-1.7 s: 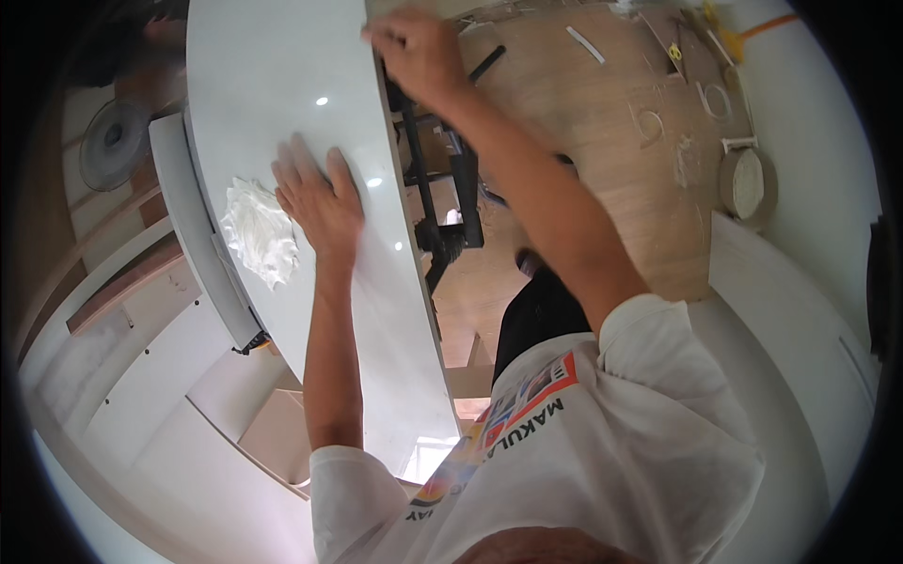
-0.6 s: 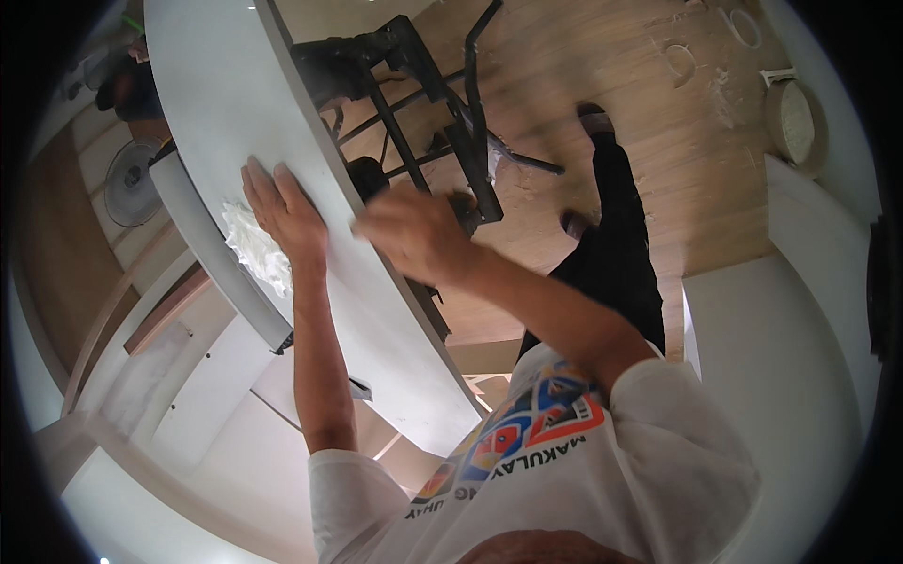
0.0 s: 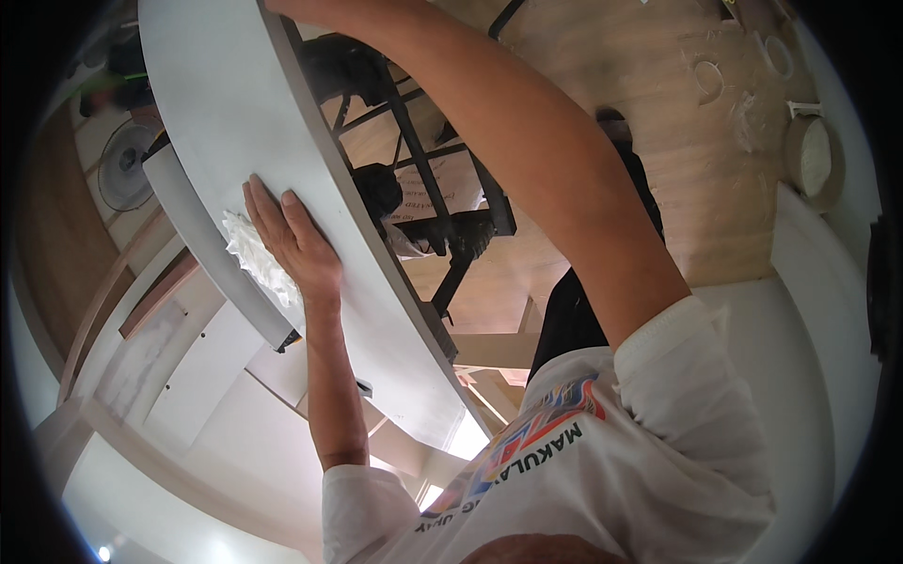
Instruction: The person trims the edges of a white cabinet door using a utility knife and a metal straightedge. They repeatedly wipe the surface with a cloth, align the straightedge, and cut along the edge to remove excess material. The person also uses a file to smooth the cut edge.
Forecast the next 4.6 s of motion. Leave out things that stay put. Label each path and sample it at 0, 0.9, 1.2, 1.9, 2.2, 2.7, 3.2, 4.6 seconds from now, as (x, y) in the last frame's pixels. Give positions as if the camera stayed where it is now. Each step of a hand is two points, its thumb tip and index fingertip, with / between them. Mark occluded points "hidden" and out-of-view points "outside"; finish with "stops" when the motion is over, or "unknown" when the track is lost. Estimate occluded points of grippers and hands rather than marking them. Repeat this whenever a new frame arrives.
yellow and black utility knife: hidden hidden (400, 139) (652, 261) (645, 293) (634, 261) (490, 222) (435, 164)
left hand: (284, 196)/(255, 178) (323, 183)/(281, 171) (316, 162)/(272, 153) (333, 102)/(298, 80) (344, 146)/(308, 104) (324, 103)/(310, 94) (486, 348)/(453, 329) (379, 252)/(330, 226)
right hand: outside outside (358, 139)/(352, 128) (633, 202)/(631, 205) (612, 273)/(613, 249) (631, 227)/(620, 220) (445, 204)/(452, 204) (400, 108)/(402, 121)

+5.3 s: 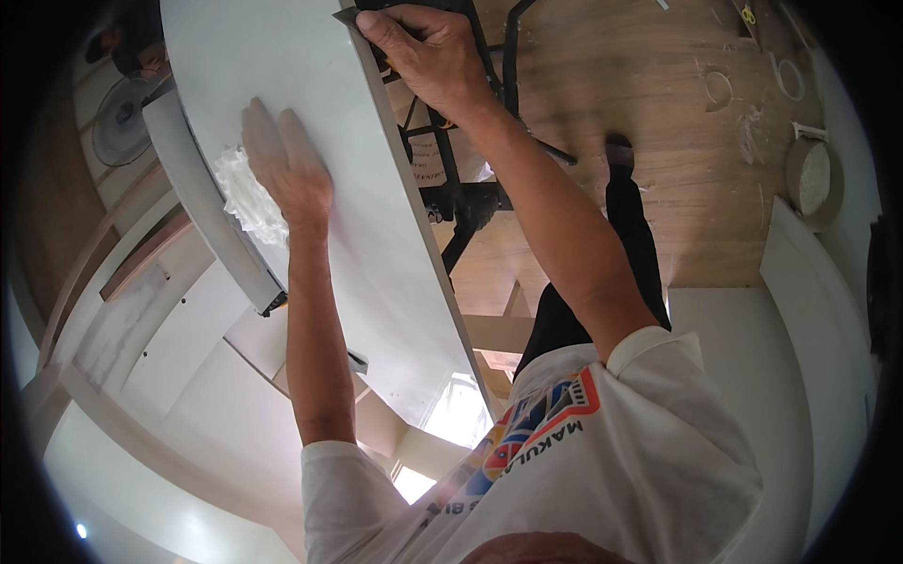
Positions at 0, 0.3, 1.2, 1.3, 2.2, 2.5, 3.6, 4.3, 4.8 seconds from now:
yellow and black utility knife: (402, 34) (399, 41) (411, 66) (412, 70) (383, 104) (425, 68) hidden hidden hidden
left hand: (297, 123)/(276, 103) (304, 124)/(280, 108) (312, 123)/(275, 103) (312, 123)/(276, 103) (300, 120)/(269, 108) (314, 115)/(281, 103) outside outside outside
right hand: (357, 21)/(356, 28) (354, 32)/(354, 44) (360, 51)/(359, 65) (363, 57)/(363, 71) (346, 74)/(368, 41) (378, 53)/(397, 41) unknown

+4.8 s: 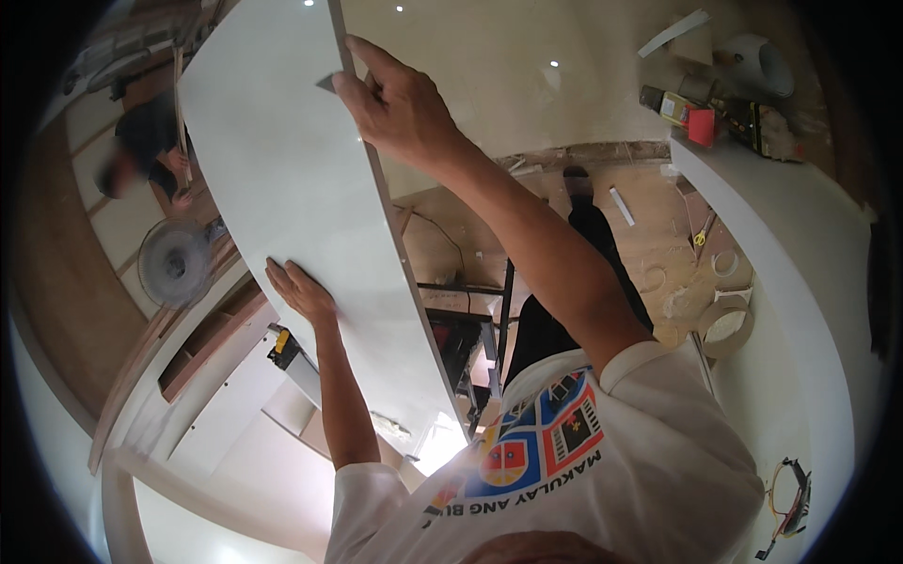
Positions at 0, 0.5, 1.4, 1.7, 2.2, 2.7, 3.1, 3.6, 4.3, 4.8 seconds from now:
yellow and black utility knife: (374, 96) (359, 78) (391, 99) (385, 113) (381, 57) (384, 73) (389, 95) (397, 120) (414, 156) (407, 154)
right hand: (339, 85)/(358, 59) (322, 73)/(354, 40) (345, 88)/(361, 58) (339, 107)/(347, 79) (343, 45)/(338, 55) (345, 57)/(339, 67) (350, 82)/(345, 86) (355, 110)/(352, 111) (376, 141)/(370, 144) (364, 145)/(363, 142)

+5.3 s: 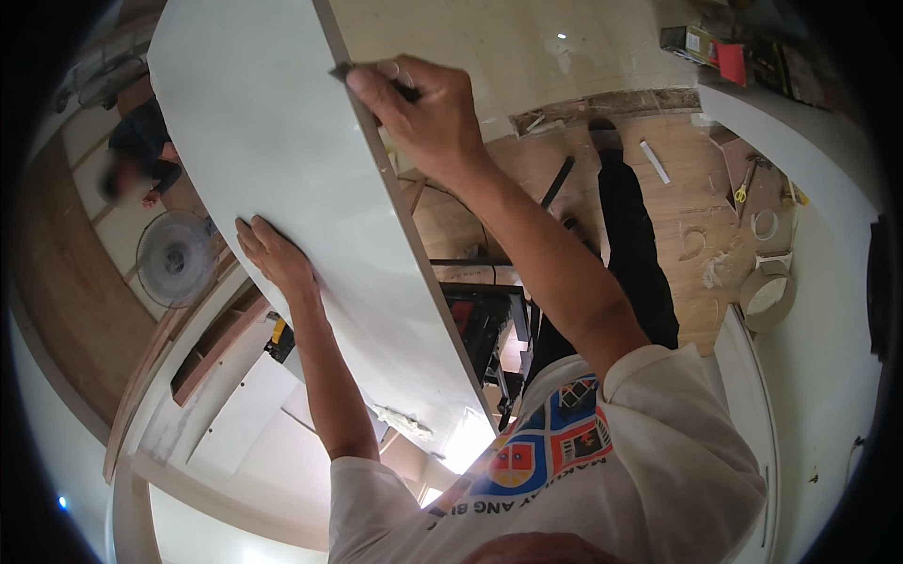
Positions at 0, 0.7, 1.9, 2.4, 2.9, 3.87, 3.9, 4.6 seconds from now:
yellow and black utility knife: (404, 92) (426, 163) (467, 293) (481, 337) (631, 261) (689, 212) (680, 197) outside
left hand: (250, 221)/(238, 221) (243, 212)/(234, 210) (234, 186)/(237, 175) (219, 159)/(221, 152) (466, 294)/(429, 264) outside (362, 5)/outside (343, 306)/(323, 306)
right hand: (347, 81)/(353, 89) (373, 155)/(375, 150) (431, 292)/(430, 275) (452, 337)/(451, 325) (625, 232)/(637, 213) (683, 175)/(676, 162) (671, 152)/(664, 140) unknown

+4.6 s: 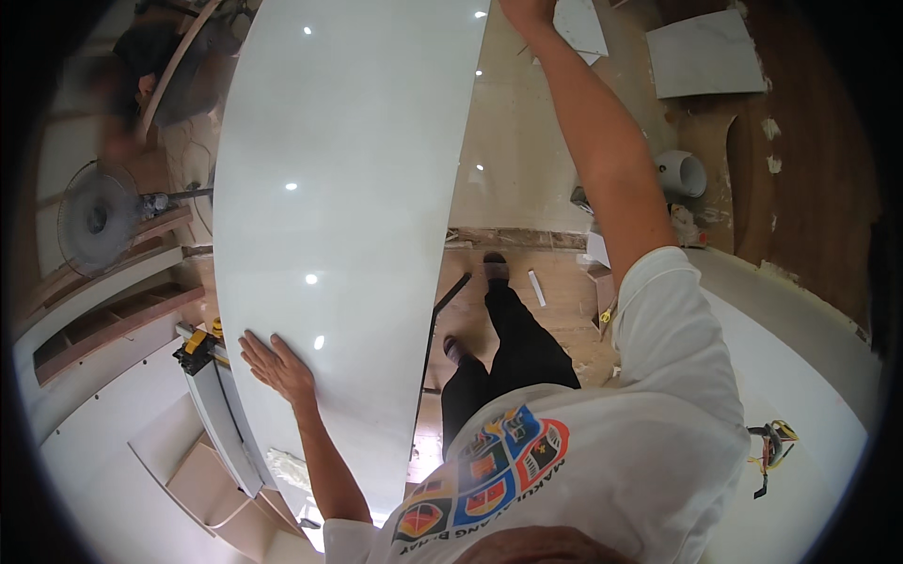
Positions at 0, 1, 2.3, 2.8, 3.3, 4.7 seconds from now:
yellow and black utility knife: (528, 21) (505, 89) (450, 220) (456, 153) (461, 95) (437, 333)
left hand: (273, 336)/(245, 332) (275, 328)/(244, 324) (261, 317)/(232, 311) (257, 346)/(231, 337) (257, 337)/(230, 329) (307, 285)/(280, 273)
right hand: outside (478, 84)/(479, 82) (430, 203)/(433, 201) outside (443, 77)/(443, 77) (416, 321)/(417, 315)

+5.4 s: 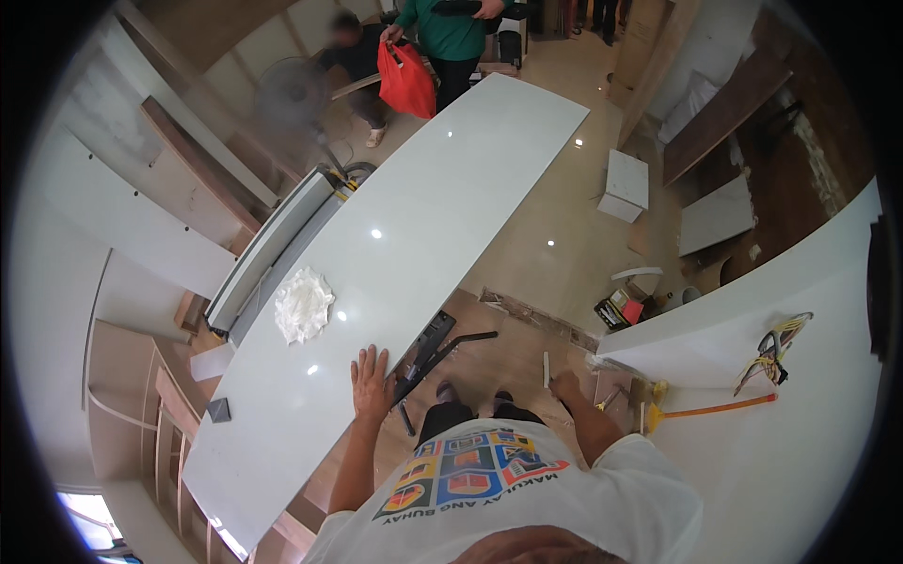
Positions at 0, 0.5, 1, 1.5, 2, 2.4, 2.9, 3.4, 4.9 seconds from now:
yellow and black utility knife: hidden hidden hidden hidden hidden hidden hidden (555, 403) (498, 389)
left hand: (392, 374)/(385, 349) (396, 374)/(390, 354) (381, 401)/(371, 376) (388, 400)/(378, 376) (389, 400)/(377, 377) (389, 400)/(378, 378) (391, 397)/(379, 376) (395, 396)/(383, 375) (379, 322)/(375, 307)
right hand: (548, 382)/(553, 387) (559, 426)/(566, 431) (529, 412)/(531, 418) (518, 417)/(524, 421) (518, 414)/(527, 412) (520, 413)/(527, 416) (533, 412)/(540, 414) (535, 389)/(538, 394) (490, 359)/(494, 355)

